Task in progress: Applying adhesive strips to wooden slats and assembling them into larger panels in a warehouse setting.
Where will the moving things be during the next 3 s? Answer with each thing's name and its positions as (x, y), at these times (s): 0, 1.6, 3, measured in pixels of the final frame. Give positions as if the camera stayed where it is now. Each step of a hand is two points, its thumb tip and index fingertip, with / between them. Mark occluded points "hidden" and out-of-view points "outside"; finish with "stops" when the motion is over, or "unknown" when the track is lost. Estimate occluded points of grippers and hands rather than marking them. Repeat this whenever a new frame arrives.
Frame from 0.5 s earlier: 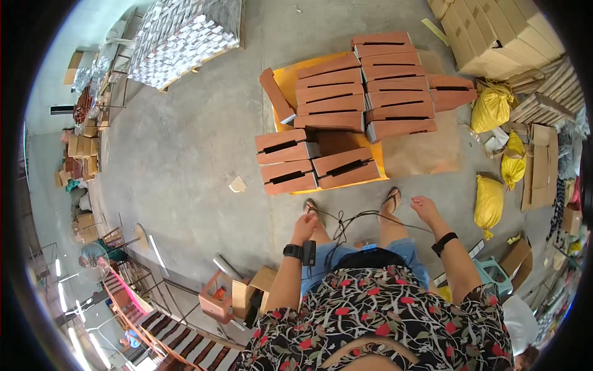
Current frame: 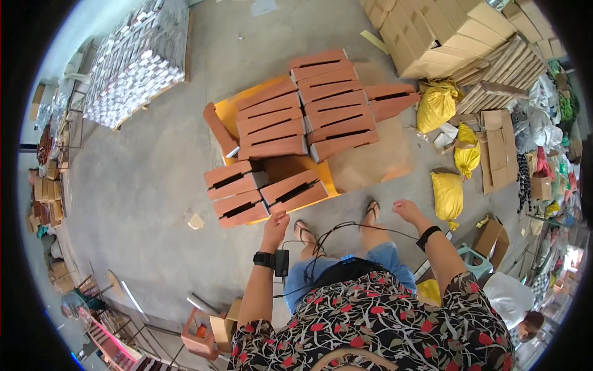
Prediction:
stack of slotted reddish-brown wooden slats: (391, 99) (391, 99) (399, 122)
left hand: (288, 217)/(284, 212) (381, 137)/(384, 135) (368, 202)/(366, 198)
right hand: (392, 209)/(393, 206) (385, 83)/(385, 82) (391, 113)/(391, 124)

